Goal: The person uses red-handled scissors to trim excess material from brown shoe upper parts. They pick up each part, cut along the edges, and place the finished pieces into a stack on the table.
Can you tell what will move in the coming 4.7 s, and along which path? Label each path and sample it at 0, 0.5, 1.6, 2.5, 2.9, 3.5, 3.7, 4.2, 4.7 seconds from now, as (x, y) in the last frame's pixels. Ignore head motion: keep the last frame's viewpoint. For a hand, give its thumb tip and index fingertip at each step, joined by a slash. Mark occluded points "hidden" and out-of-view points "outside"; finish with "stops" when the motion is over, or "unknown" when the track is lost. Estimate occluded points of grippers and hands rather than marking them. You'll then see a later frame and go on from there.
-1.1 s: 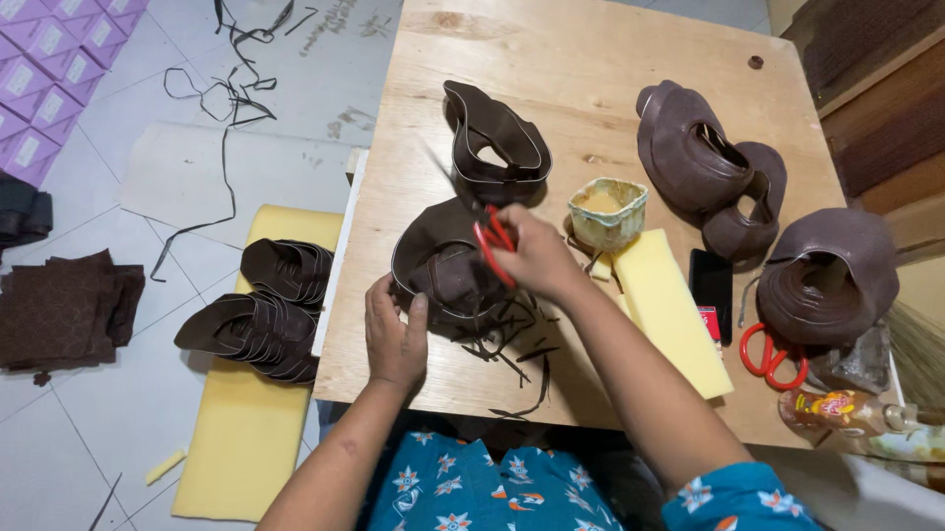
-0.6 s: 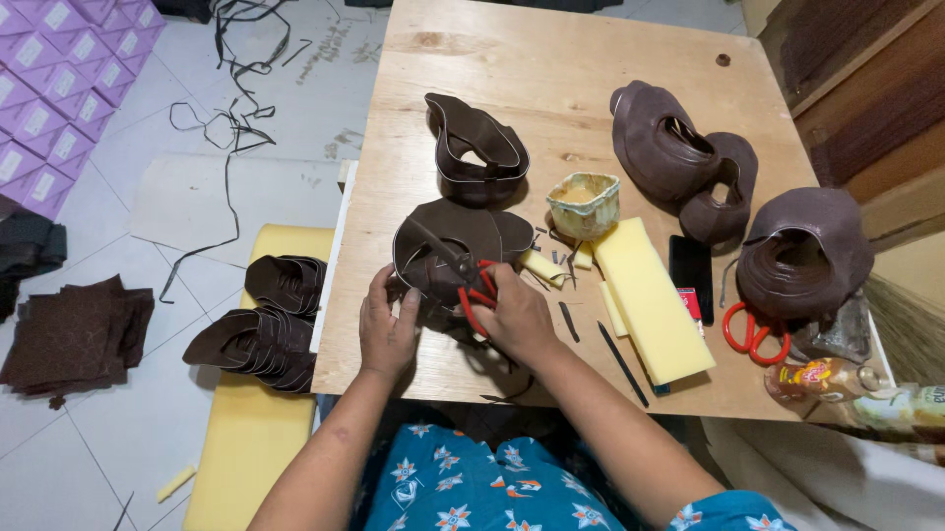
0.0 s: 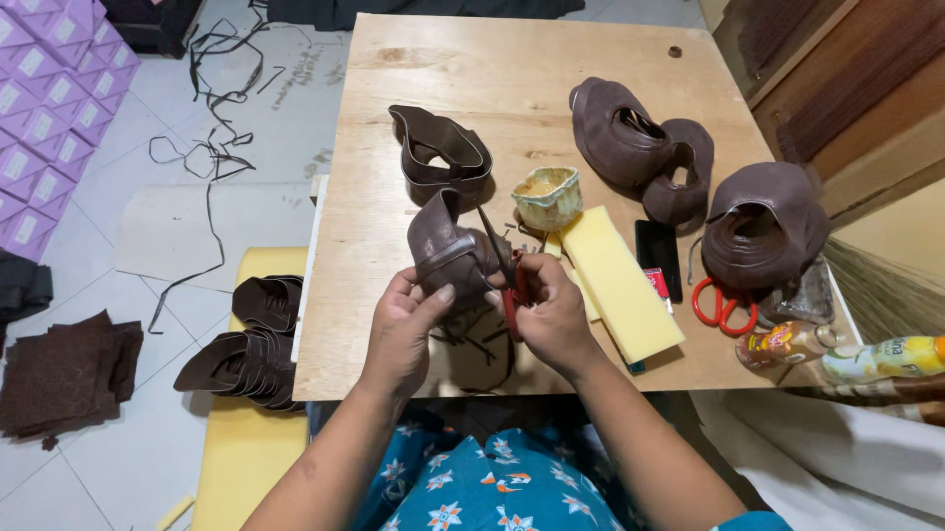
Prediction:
red-handled scissors: (506, 276) (531, 275) (593, 266) (548, 286) (512, 370) (512, 371) (513, 368) (509, 363) (509, 361)
brown leather shoe upper: (449, 254) (474, 282) (523, 265) (455, 293) (447, 304) (447, 305) (458, 306) (439, 277) (442, 277)
dark brown leather shoe upper: hidden hidden (415, 292) (380, 284) stops
left hand: (445, 281)/(439, 252) (464, 334)/(478, 309) (379, 303)/(378, 292) (461, 316)/(469, 286) (454, 308)/(450, 275) (455, 311)/(451, 276) (440, 301)/(448, 270) (452, 301)/(446, 269) (455, 307)/(454, 270)
right hand: (494, 297)/(513, 266) (517, 304)/(531, 272) (545, 305)/(569, 268) (532, 327)/(530, 293) (512, 387)/(503, 386) (519, 386)/(499, 391) (517, 385)/(501, 388) (516, 378)/(499, 384) (522, 370)/(498, 388)

